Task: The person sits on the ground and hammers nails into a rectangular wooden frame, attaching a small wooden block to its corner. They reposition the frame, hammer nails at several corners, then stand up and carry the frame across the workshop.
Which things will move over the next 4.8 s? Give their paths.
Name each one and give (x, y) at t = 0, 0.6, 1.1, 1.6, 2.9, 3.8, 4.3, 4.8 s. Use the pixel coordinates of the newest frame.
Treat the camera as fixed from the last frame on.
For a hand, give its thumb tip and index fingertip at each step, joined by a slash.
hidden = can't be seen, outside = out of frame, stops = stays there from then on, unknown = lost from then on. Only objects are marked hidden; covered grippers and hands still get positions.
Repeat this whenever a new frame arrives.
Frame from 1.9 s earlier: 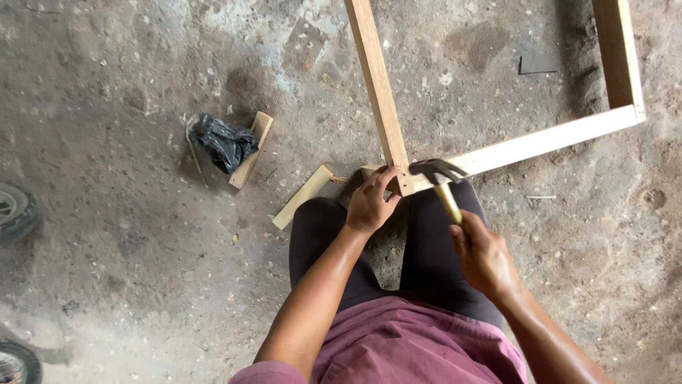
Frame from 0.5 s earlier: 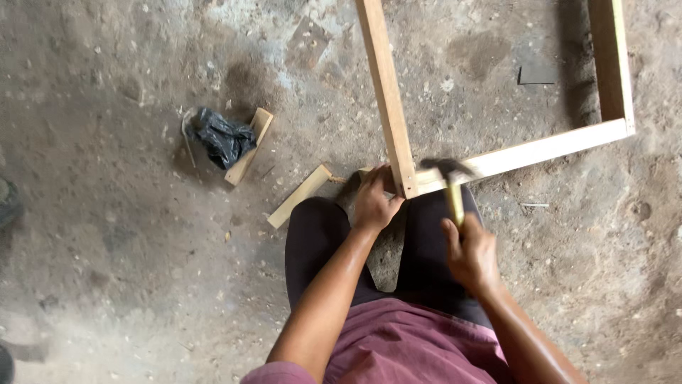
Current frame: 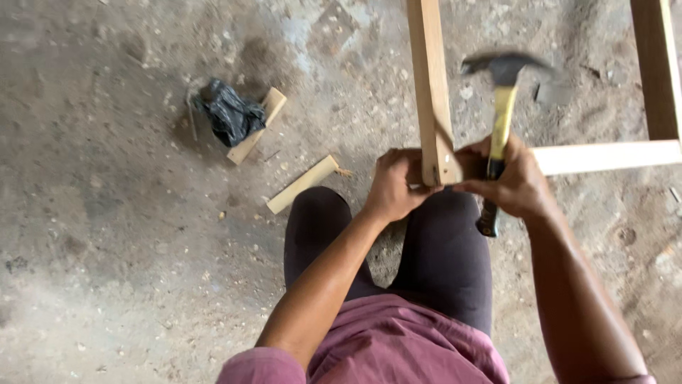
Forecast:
claw hammer with yellow and black handle: (500, 128) (524, 115) (524, 111) (542, 101) (536, 105) outside outside outside
rectangular wooden frame: (565, 159) (589, 152) (602, 151) (630, 136) (621, 140) outside outside outside
short pale wooden block: hidden hidden hidden hidden hidden outside (383, 42) (367, 69)
left hand: (441, 191)/(429, 160) (452, 186)/(441, 152) (458, 183)/(446, 140) (448, 147)/(445, 128) (449, 153)/(439, 131) (590, 61)/(541, 10) (529, 110)/(494, 81) (492, 105)/(457, 123)
right hand: (458, 189)/(472, 155) (470, 171)/(493, 143) (473, 162)/(492, 133) (481, 149)/(498, 114) (478, 155)/(495, 121) outside outside (543, 76)/(600, 4)

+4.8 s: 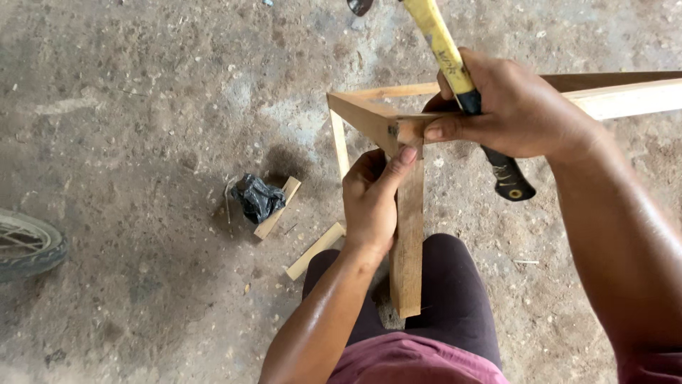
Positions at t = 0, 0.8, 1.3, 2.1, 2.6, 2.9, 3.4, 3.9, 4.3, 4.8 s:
claw hammer with yellow and black handle: (454, 73) (402, 95) (478, 168) (364, 194) (363, 171) (367, 170) (367, 181) (382, 205) (397, 206) (379, 203)
rectangular wooden frame: (618, 101) (557, 129) (541, 37) (469, 54) (441, 50) (435, 47) (438, 47) (441, 54) (440, 67) (442, 86)
short pale wooden block: (340, 145) (336, 142) (337, 150) (337, 160) (331, 158) (333, 161) (335, 165) (330, 157) (331, 162) (331, 162)
left hand: (410, 154)/(404, 171) (381, 169)/(328, 137) (335, 94)/(337, 90) (293, 101)/(296, 106) (295, 91)/(301, 102) (294, 86)/(301, 98) (287, 92)/(292, 105) (286, 95)/(309, 115) (303, 120)/(318, 118) (286, 117)/(318, 130)
right hand: (429, 135)/(446, 101) (388, 136)/(400, 115) (482, 175)/(453, 176) (362, 199)/(355, 192) (361, 176)/(355, 167) (364, 179)/(361, 167) (362, 185)/(360, 177) (380, 213)/(381, 202) (398, 218)/(399, 203) (373, 207)/(375, 193)

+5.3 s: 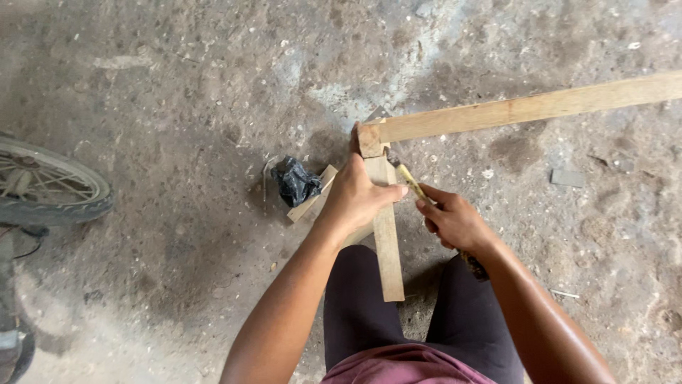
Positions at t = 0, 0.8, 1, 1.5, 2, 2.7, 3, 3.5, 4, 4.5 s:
claw hammer with yellow and black handle: (421, 197) (424, 200) (422, 202) (421, 213) (430, 229) (540, 227) (597, 190) (610, 193) (601, 208) (572, 239)
rectangular wooden frame: (538, 107) (540, 105) (538, 106) (534, 109) (534, 107) (550, 135) (560, 149) (556, 175) (567, 185) (574, 213)
short pale wooden block: (390, 171) (394, 176) (393, 176) (392, 173) (390, 169) (395, 186) (396, 191) (391, 174) (391, 168) (391, 168)
left hand: (409, 188)/(352, 117) (402, 185)/(349, 111) (405, 180)/(346, 108) (412, 177)/(351, 116) (402, 171)/(349, 116) (369, 151)/(368, 139) (351, 159)/(358, 151) (341, 170)/(339, 177) (392, 168)/(395, 174) (426, 164)/(422, 153)
right hand: (420, 204)/(417, 187) (420, 205)/(413, 190) (421, 207)/(418, 192) (414, 214)/(405, 196) (426, 233)/(423, 222) (520, 225)/(510, 242) (623, 174)/(577, 168) (612, 169)/(593, 158) (614, 184)/(595, 169) (606, 216)/(580, 200)

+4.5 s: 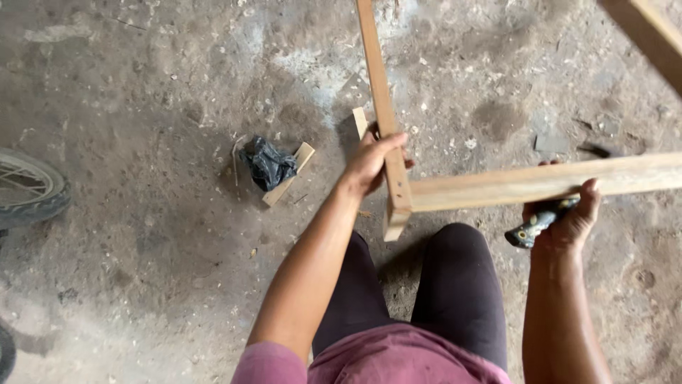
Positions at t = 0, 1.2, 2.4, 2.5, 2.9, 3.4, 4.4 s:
claw hammer with yellow and black handle: (556, 208) (526, 242) (520, 237) (519, 237) (518, 237) (522, 236) (541, 237)
rectangular wooden frame: (559, 181) (547, 220) (538, 215) (536, 214) (535, 211) (532, 213) (546, 214)
left hand: (406, 135)/(401, 123) (390, 250)/(378, 238) (416, 237)/(409, 234) (415, 233)/(406, 227) (413, 243)/(389, 217) (408, 238)/(396, 220) (277, 172)/(278, 167)
right hand: (592, 183)/(565, 166) (535, 222)/(522, 211) (529, 214)/(519, 206) (526, 212)/(519, 207) (527, 210)/(513, 204) (529, 211)/(514, 204) (542, 210)/(531, 206)

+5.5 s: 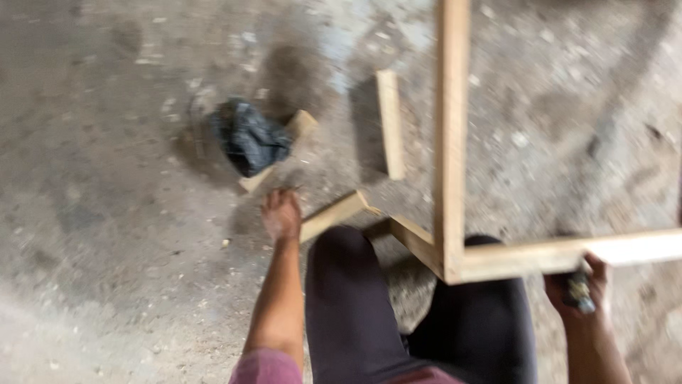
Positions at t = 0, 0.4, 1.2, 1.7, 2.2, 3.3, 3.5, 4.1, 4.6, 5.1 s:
claw hammer with yellow and black handle: (579, 286) (555, 274) (516, 249) (514, 246) (529, 260) (485, 288) (486, 280) (471, 211) stops
rectangular wooden frame: (597, 253) (568, 246) (543, 223) (543, 220) (563, 231) (582, 241) (585, 239) (583, 243) (579, 242) (577, 244)
small metal nail: (304, 184) (350, 212) (454, 266) (462, 279) stops
left hand: (295, 192)/(292, 188) (341, 202)/(341, 199) (422, 245)/(424, 240) (419, 249)/(409, 218) (417, 178)/(421, 191) (447, 158)/(440, 175) (444, 154)/(441, 159) (410, 177)/(424, 165) (431, 251)/(423, 220) (431, 253)/(422, 223)
right hand: (591, 253)/(576, 247) (569, 245)/(555, 235) (536, 223)/(514, 214) (534, 221)/(513, 214) (555, 232)/(528, 226) (488, 321)/(492, 311) (490, 318)/(496, 309) (450, 260)/(460, 225) (450, 264)/(462, 229) (451, 264)/(463, 230)

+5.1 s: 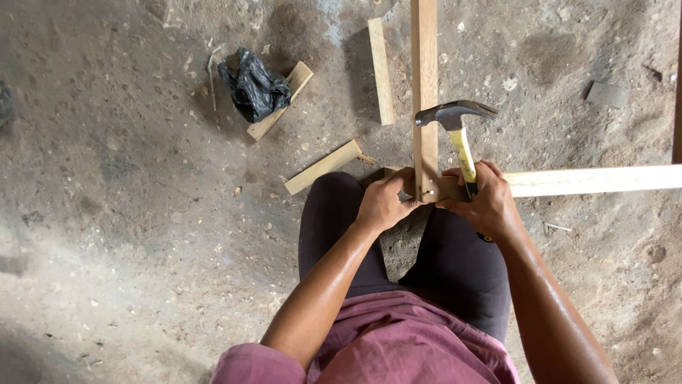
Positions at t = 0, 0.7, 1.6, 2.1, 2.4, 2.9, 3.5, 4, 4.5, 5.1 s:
claw hammer with yellow and black handle: (464, 157) (462, 159) (478, 264) (460, 238) (535, 238) (558, 292) (449, 237) (450, 237) (494, 205) (544, 256)
rectangular wooden frame: (565, 181) (570, 186) (568, 186) (571, 184) (572, 185) (575, 184) (566, 183) (569, 182) (570, 186) (577, 190)
left hand: (423, 200)/(414, 172) (419, 92)/(422, 96) (437, 91)/(429, 124) (437, 86)/(427, 106) (436, 90)/(422, 126) (435, 92)/(423, 126) (436, 87)/(432, 92) (433, 92)/(434, 109) (450, 106)/(449, 113) (446, 107)/(437, 137)
right hand: (440, 208)/(452, 174) (442, 210)/(462, 175) (464, 269)/(475, 272) (463, 263)/(471, 272) (514, 268)/(513, 267) (525, 289)/(522, 284) (450, 263)/(465, 266) (453, 266)/(474, 255) (500, 238)/(505, 245) (527, 281)/(519, 285)

